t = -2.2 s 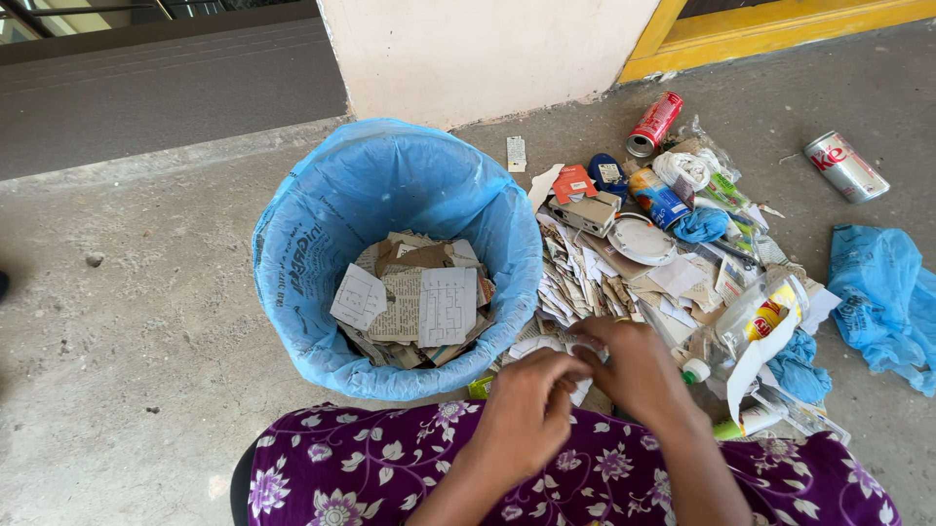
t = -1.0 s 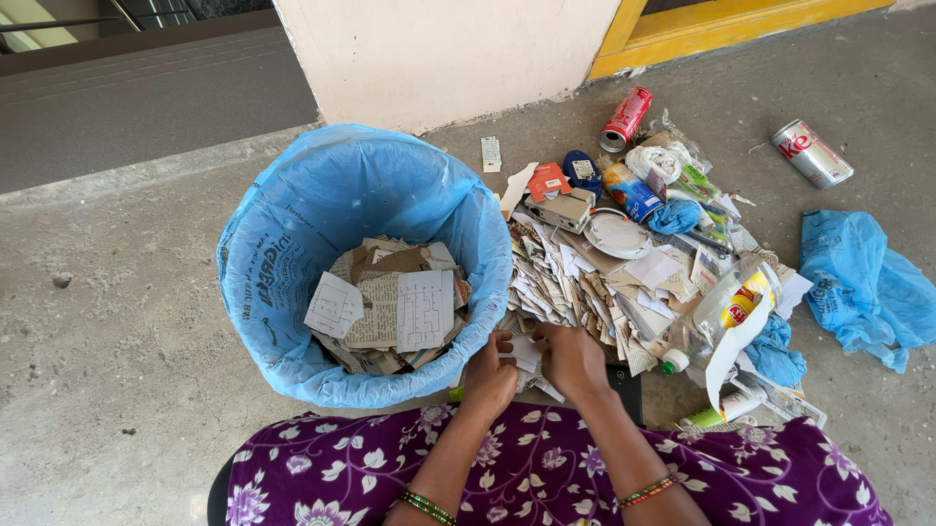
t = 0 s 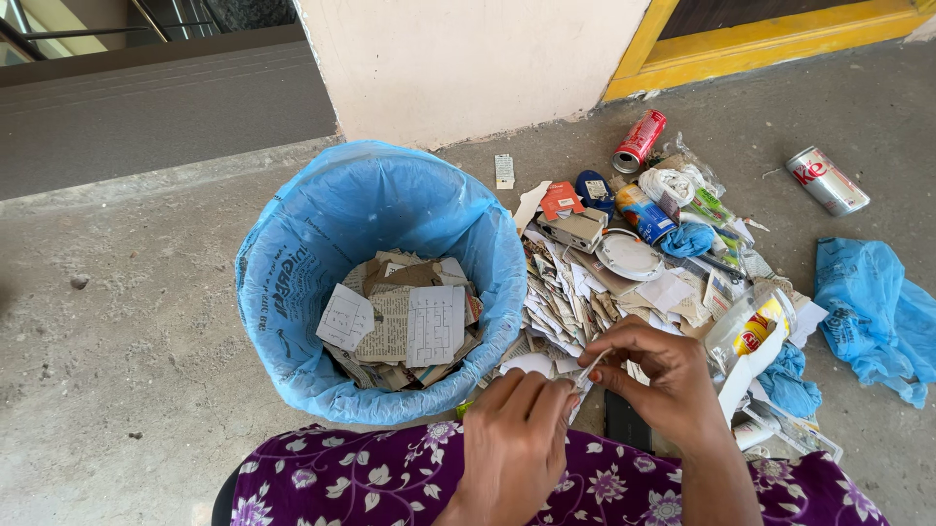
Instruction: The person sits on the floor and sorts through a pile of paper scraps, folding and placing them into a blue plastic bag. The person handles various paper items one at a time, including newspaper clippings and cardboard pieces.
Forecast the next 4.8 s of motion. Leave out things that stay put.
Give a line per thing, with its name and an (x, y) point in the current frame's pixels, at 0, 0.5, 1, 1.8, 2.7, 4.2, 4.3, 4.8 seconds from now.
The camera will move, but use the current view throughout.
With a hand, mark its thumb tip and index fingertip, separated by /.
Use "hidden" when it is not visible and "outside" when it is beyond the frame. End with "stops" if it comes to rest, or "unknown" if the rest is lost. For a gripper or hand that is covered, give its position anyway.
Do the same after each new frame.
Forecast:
cream cardboard scrap: (588, 371) (473, 354) (443, 351) (446, 339) stops
plain white paper piece: (529, 367) (529, 367) (529, 367) (526, 367) (539, 367) (547, 361) (500, 355) (458, 364)
left hand: (568, 399)/(563, 392) (438, 371)/(441, 352) (429, 364)/(421, 334) (523, 377)/(515, 345) (519, 387)/(514, 341) (486, 389)/(489, 371) (432, 380)/(431, 354) (424, 359)/(417, 330)
right hand: (593, 374)/(588, 349) (507, 388)/(503, 345) (555, 357)/(556, 311) (545, 386)/(539, 362) (567, 359)/(556, 356) (601, 394)/(604, 352) (556, 418)/(557, 357) (579, 382)/(563, 339)

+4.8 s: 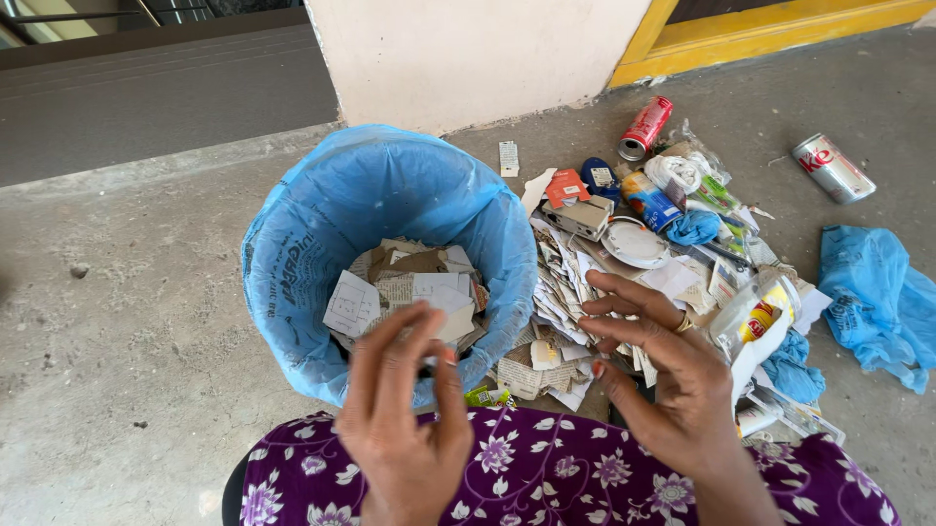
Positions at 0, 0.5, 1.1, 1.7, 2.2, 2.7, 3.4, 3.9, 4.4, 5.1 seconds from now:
plain white paper piece: (469, 350) (429, 358) stops
small card scrap with yellow lettering: (546, 354) (546, 354) (561, 359) (574, 362) (594, 358) (527, 369) (430, 304) stops
left hand: (442, 343)/(437, 314) (560, 400)/(554, 384) (533, 409)/(534, 375) (562, 381)/(540, 344) (583, 378)/(586, 370) (496, 384)/(507, 353) (499, 367)/(501, 354) (528, 418)/(523, 378) (517, 400)/(507, 358) (547, 379)/(520, 327)
right hand: (598, 370)/(583, 325) (622, 381)/(593, 360) (576, 367)/(557, 354) (612, 355)/(608, 348) (626, 343)/(623, 330) (593, 367)/(593, 348) (605, 358)/(602, 325) (557, 381)/(552, 359) (539, 378)/(532, 360) (595, 365)/(584, 352)

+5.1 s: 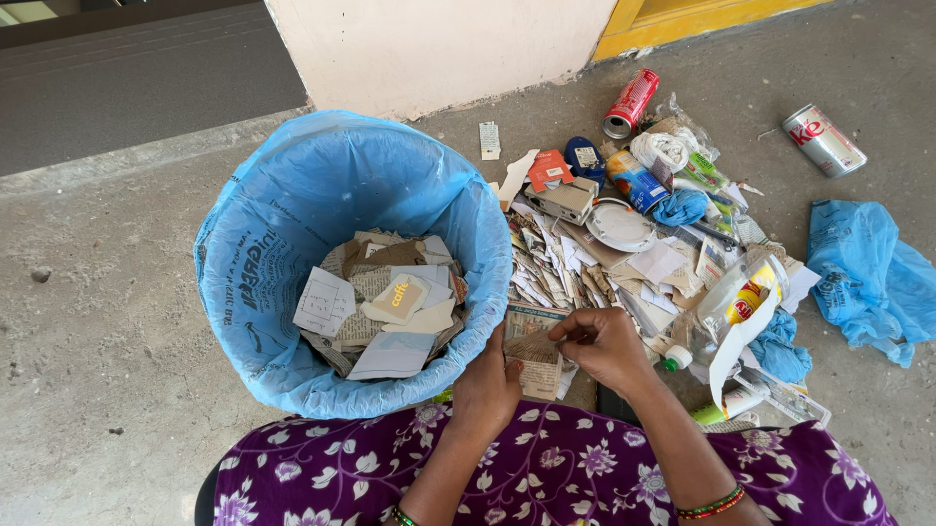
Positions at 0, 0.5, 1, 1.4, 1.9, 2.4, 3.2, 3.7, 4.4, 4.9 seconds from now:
newspaper clipping with teal header: (534, 352) (564, 338) (568, 343) (554, 345) (509, 327) (477, 314) (419, 305) (381, 261) stops
left hand: (519, 368)/(490, 316) (538, 374)/(523, 314) (533, 390)/(521, 327) (506, 389)/(497, 335) (444, 372)/(433, 329) (405, 362)/(390, 316) (352, 347)/(317, 306) (399, 345)/(388, 321) (529, 380)/(526, 364) (501, 399)/(489, 375)
right hand: (566, 350)/(555, 339) (598, 333)/(587, 321) (603, 337)/(602, 320) (593, 351)/(596, 330) (556, 357)/(555, 337) (517, 360)/(514, 324) (491, 387)/(477, 327) (540, 368)/(529, 316) (562, 366)/(563, 345) (515, 380)/(493, 352)

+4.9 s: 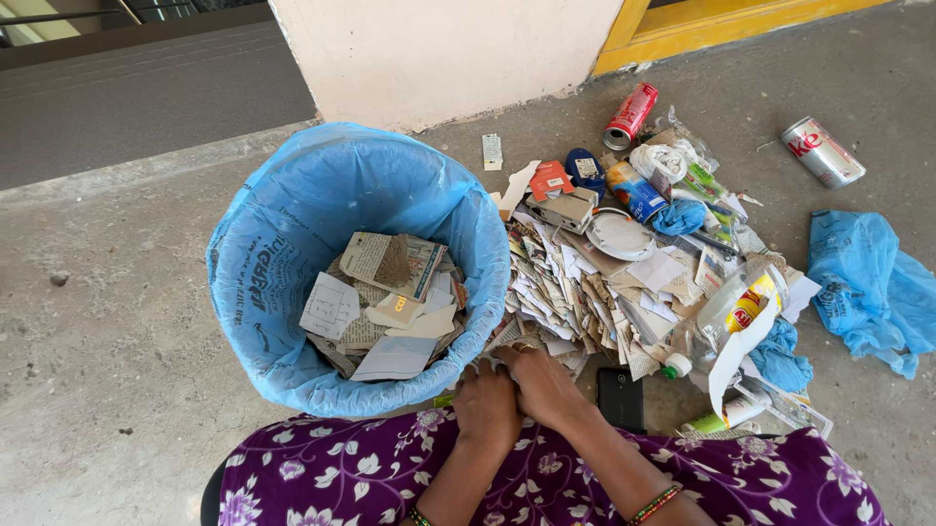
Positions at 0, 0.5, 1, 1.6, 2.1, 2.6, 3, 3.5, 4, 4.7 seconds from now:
bin lined with blue plastic bag: (358, 270) (358, 270) (358, 270) (358, 270) (358, 270) (358, 270) (358, 270) (344, 267) (339, 260) (339, 260)
newspaper scrap with bold black letters and yellow patch: hidden hidden hidden (572, 380) (542, 394) (448, 349) (397, 324) stops
left hand: (507, 404)/(497, 380) (494, 430)/(481, 407) (502, 415)/(489, 383) (568, 438)/(514, 357) (527, 448)/(528, 447) (451, 430)/(399, 386) (431, 432)/(403, 405) (438, 411)/(414, 384) (446, 403)/(418, 372) (455, 386)/(420, 368)
right hand: (522, 385)/(501, 357) (498, 382)/(469, 347) (525, 378)/(504, 363) (593, 398)/(550, 337) (586, 383)/(576, 374) (494, 462)/(488, 389) (521, 389)/(517, 361) (516, 390)/(503, 367) (456, 421)/(448, 373) (454, 410)/(448, 363)

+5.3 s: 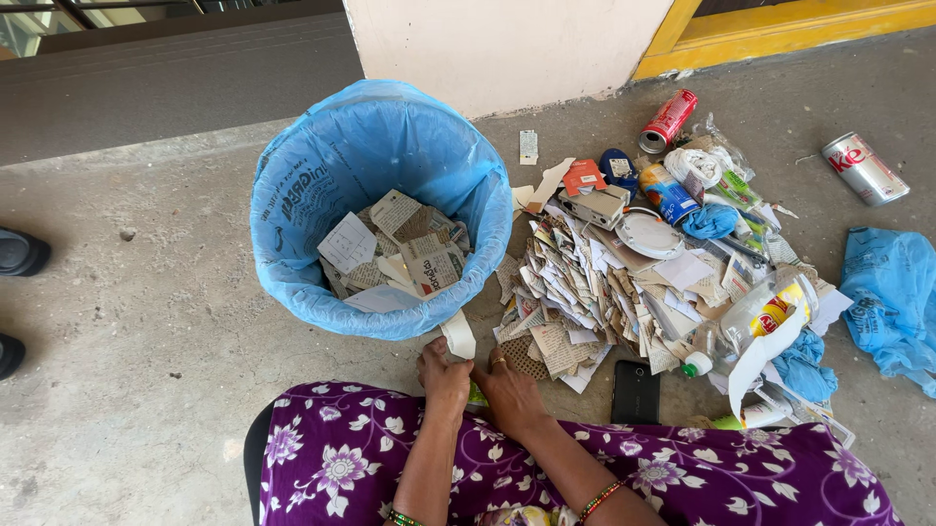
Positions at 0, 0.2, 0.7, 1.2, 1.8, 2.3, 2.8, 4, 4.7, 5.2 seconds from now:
lime green wrapper: (477, 393) (478, 390) (504, 342) (532, 323) (449, 249) stops
newspaper scrap with red letters: hidden hidden hidden hidden hidden hidden hidden (549, 337) (576, 331) (602, 322)
left hand: (468, 362)/(445, 341) (469, 363)/(454, 339) (505, 362)/(499, 349) (487, 352)/(493, 342) (409, 266)/(396, 248) (410, 284)/(395, 258) (594, 325)/(596, 310) (543, 322)/(546, 319) (550, 304)/(563, 291) (596, 324)/(588, 289)
right hand: (484, 411)/(473, 366) (489, 398)/(476, 369) (511, 342)/(512, 338) (540, 331)/(544, 316) (449, 274)/(446, 248) (463, 315)/(449, 261) (611, 337)/(609, 304) (570, 348)/(567, 308) (605, 312)/(602, 312) (621, 323)/(621, 302)

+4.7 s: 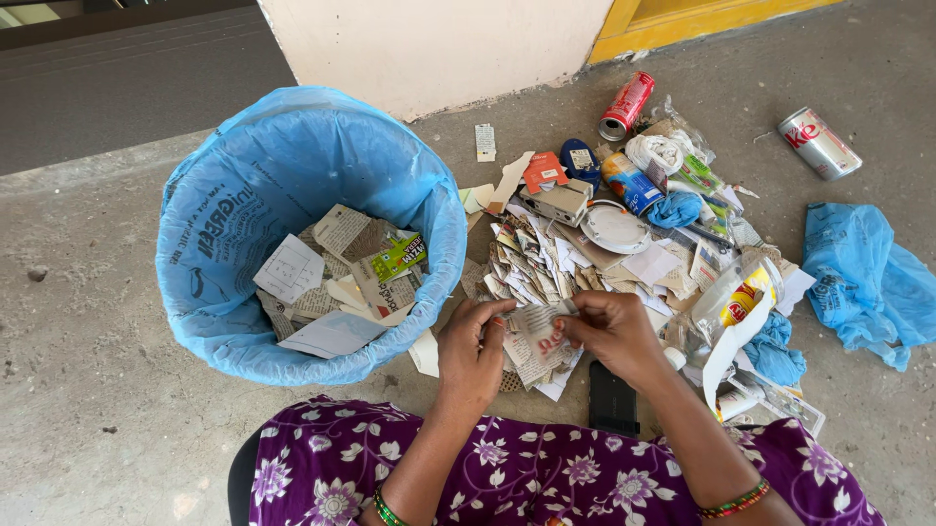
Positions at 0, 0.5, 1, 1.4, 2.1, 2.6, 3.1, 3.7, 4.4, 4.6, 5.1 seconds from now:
newspaper scrap with red letters: (538, 336) (561, 328) (519, 319) (424, 295) (402, 285) (393, 300) stops
colorful red printed paper scrap: hidden hidden hidden hidden hidden hidden (503, 323) (514, 328) (518, 331) (519, 332) (539, 338)
left hand: (501, 322)/(514, 307) (543, 350)/(531, 314) (430, 340)/(439, 313) (326, 325)/(332, 300) (337, 321)/(329, 287) (505, 344)/(505, 325) (519, 355)/(501, 337) (514, 343)/(494, 323) (519, 353)/(510, 339) (521, 356)/(498, 335) (517, 334)/(510, 326)
right hand: (560, 323)/(557, 323) (573, 340)/(571, 318) (497, 319)/(475, 297) (400, 293)/(369, 282) (446, 301)/(416, 256) (565, 337)/(551, 318) (555, 359)/(548, 339) (551, 351)/(548, 332) (535, 345)/(531, 321) (539, 345)/(536, 313) (562, 332)/(560, 296)

